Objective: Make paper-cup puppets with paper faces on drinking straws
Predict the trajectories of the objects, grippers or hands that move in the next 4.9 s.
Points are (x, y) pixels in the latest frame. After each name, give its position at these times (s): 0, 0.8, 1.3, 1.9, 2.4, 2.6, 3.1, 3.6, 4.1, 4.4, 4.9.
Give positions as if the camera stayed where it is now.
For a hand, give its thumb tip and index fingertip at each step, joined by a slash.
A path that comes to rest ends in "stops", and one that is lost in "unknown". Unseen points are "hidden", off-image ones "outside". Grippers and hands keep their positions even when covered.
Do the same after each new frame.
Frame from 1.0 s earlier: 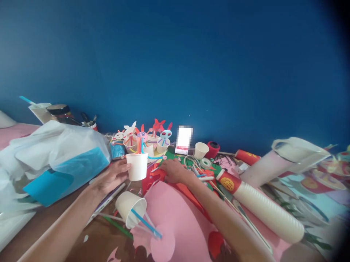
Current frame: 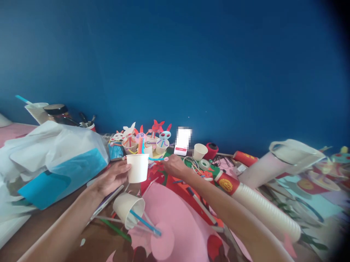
white paper cup with blue and orange straws: (137, 168) (166, 161) (174, 167) (159, 183) (150, 174) (147, 170) (152, 180) (152, 186) (153, 192) (159, 199) (163, 203)
red paper bunny face: (159, 170) (189, 182) (177, 185) (161, 204) (168, 202) (192, 173) (191, 175) (196, 179) hidden hidden hidden
white glue stick: (179, 172) (179, 172) (179, 172) (179, 172) (179, 172) (179, 172) (179, 172) (179, 172) (178, 171) (181, 160) (182, 172)
left hand: (132, 166)/(139, 159) (163, 162)/(166, 158) (172, 173)/(178, 167) (154, 159)/(160, 155) unknown
right hand: (165, 165)/(164, 166) (192, 185)/(185, 178) (180, 186)/(175, 186) (166, 205)/(161, 206) (173, 203)/(168, 201) (194, 174)/(192, 178) (196, 174)/(194, 170) (200, 175)/(199, 171) (181, 171)/(182, 171) (182, 165)/(180, 163) (180, 174)/(176, 168)

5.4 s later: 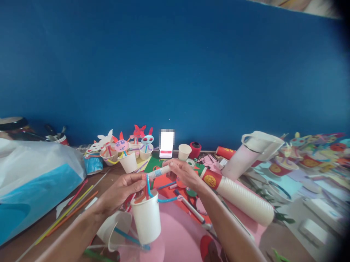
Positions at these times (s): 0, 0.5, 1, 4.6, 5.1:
white paper cup with blue and orange straws: (147, 218) (148, 225) (149, 212) hidden (151, 213)
white glue stick: (159, 172) (158, 178) (153, 170) (142, 167) (154, 176)
clear glue stick cap: (171, 167) (165, 174) (177, 159) hidden hidden
left hand: (147, 182)/(152, 185) (152, 188)/(157, 193) (146, 180)/(152, 178) unknown
right hand: (170, 164)/(164, 168) (162, 179)/(159, 175) (178, 161)/(175, 159) (162, 174)/(157, 166) (158, 179)/(152, 171)

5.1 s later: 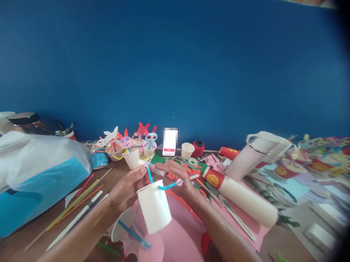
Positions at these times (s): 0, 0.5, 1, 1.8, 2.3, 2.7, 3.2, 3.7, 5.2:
white paper cup with blue and orange straws: (154, 207) (156, 216) (154, 227) (156, 229) (157, 228) (158, 229) (156, 224) (156, 224) (159, 224)
white glue stick: (159, 171) (185, 154) (171, 176) (167, 180) (165, 179) (165, 180) (164, 180) (165, 175) (164, 173)
left hand: (148, 169)/(154, 169) (156, 177)/(161, 180) (160, 188)/(164, 193) (159, 188)/(158, 197) (159, 186)/(157, 198) (161, 189)/(157, 200) (159, 187)/(155, 197) (159, 187)/(155, 196) (160, 185)/(157, 195)
right hand: (161, 176)/(156, 167) (195, 148)/(189, 148) (169, 180)/(167, 174) (164, 185)/(159, 179) (164, 185)/(157, 178) (163, 185)/(157, 180) (164, 183)/(159, 179) (164, 180)/(160, 176) (165, 178)/(160, 173)

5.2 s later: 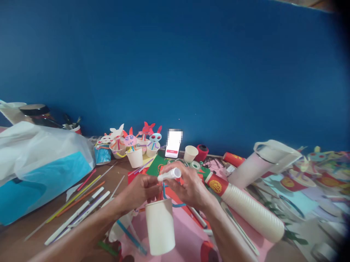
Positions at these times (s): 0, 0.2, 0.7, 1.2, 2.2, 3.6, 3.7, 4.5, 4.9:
white paper cup with blue and orange straws: (160, 226) (159, 226) (159, 224) (160, 224) (159, 221) (143, 173) (143, 173) (146, 172) (154, 164)
white glue stick: (170, 175) (174, 173) (170, 176) (169, 173) (173, 171) (189, 161) (190, 161) (195, 161) (197, 162)
left hand: (163, 186)/(160, 196) (164, 186)/(161, 194) (164, 185)/(160, 195) (163, 184)/(159, 192) (163, 182)/(161, 190) (144, 165)/(147, 158) (144, 167)/(147, 158) (143, 171)/(148, 165) (151, 160)/(154, 156)
right hand: (170, 180)/(165, 174) (171, 178)/(167, 174) (169, 180)/(165, 175) (168, 178)/(165, 172) (171, 175)/(168, 170) (190, 162)/(187, 158) (190, 162)/(188, 158) (195, 163)/(192, 159) (198, 162)/(195, 158)

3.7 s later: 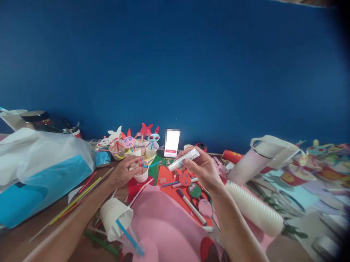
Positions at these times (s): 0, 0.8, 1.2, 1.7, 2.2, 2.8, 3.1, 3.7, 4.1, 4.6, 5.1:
white paper cup with blue and orange straws: (141, 173) (145, 172) (152, 164) (155, 163) (155, 163) (155, 167) (155, 167) (155, 165) (155, 159) stops
white glue stick: (184, 159) (189, 159) (191, 159) (193, 157) (193, 158) (191, 158) (191, 159) (192, 159) (191, 161) (193, 157) (164, 159)
clear glue stick cap: (163, 180) (163, 180) (163, 180) (163, 180) (163, 180) (163, 180) (163, 180) (163, 180) (165, 176) (167, 170) (153, 153)
left hand: (142, 167)/(145, 158) (141, 171)/(146, 165) (149, 161)/(152, 156) (153, 159)/(154, 155) (149, 160)/(149, 158) (151, 163)/(152, 162) (152, 164)/(153, 158) (149, 164)/(153, 158) (172, 182)/(166, 186) (170, 173)/(169, 177) (154, 165)/(156, 164)
right hand: (184, 160)/(182, 156) (188, 160)/(186, 157) (191, 159)/(189, 156) (194, 158)/(191, 154) (193, 158)/(190, 154) (192, 158)/(189, 155) (193, 159)/(189, 156) (192, 159)/(189, 156) (191, 160)/(189, 156) (195, 158)/(192, 155) (166, 165)/(169, 160)

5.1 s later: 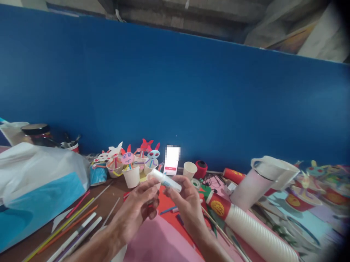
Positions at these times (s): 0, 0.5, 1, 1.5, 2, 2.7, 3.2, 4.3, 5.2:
white glue stick: (166, 180) (155, 185) (153, 184) (153, 185) (152, 184) (155, 184) (154, 183) (166, 179) (156, 192)
clear glue stick cap: (155, 173) (144, 177) (142, 175) (142, 176) (142, 175) (144, 178) (144, 177) hidden hidden
left hand: (156, 188)/(157, 186) (153, 185)/(156, 188) (152, 183)/(153, 187) (152, 184)/(154, 186) (151, 183)/(154, 185) (151, 183)/(153, 186) (151, 182)/(152, 189) (143, 177)/(148, 173) (147, 182)/(150, 171)
right hand: (168, 188)/(172, 182) (173, 183)/(158, 201) (158, 198)/(160, 199) (159, 198)/(161, 199) (164, 191)/(158, 201) (161, 193)/(162, 197) (163, 190)/(159, 197) (169, 188)/(168, 187) (161, 198)/(159, 198)

